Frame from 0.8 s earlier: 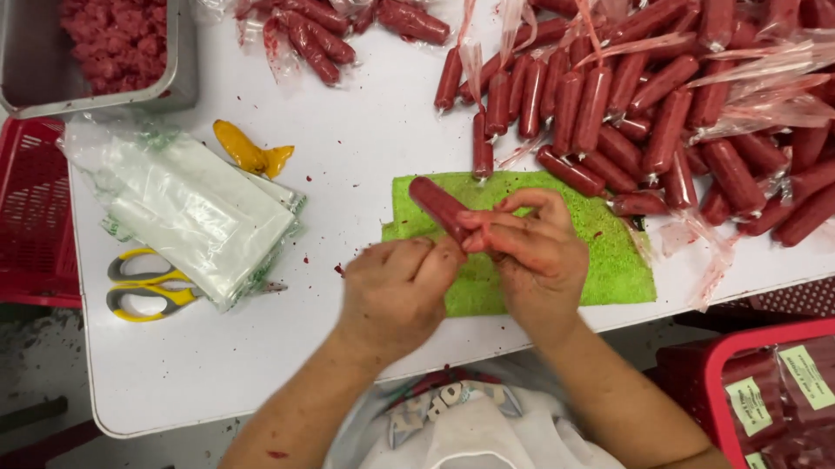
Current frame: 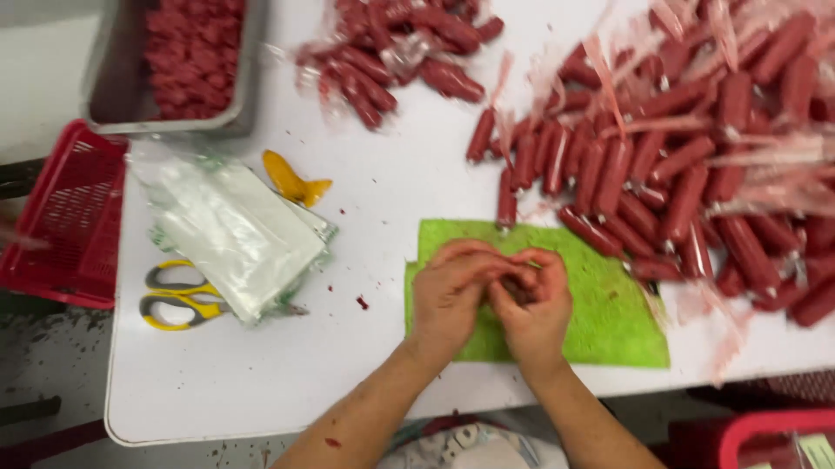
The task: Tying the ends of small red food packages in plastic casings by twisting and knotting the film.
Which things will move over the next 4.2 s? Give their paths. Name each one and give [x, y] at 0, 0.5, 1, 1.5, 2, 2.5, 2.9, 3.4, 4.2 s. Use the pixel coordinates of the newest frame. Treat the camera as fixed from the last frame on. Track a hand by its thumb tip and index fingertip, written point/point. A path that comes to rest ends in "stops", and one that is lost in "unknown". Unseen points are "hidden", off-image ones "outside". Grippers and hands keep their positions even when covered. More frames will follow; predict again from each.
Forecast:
red sausage in plastic casing: hidden [330, 81] [433, 284] [424, 333] [341, 332] [219, 345] [241, 246] [434, 300] [485, 322]
left hand: [496, 271]/[507, 262] [391, 93]/[352, 100] [428, 309]/[447, 272] [442, 341]/[417, 348] [360, 358]/[374, 313] [216, 333]/[221, 343] [219, 237]/[229, 231] [327, 356]/[379, 328] [486, 321]/[481, 329]
right hand: [492, 279]/[513, 259] [589, 146]/[609, 84] [484, 209]/[467, 199] [483, 304]/[471, 322] [417, 284]/[422, 285] outside [263, 252]/[256, 258] [424, 349]/[423, 345] [518, 333]/[495, 316]

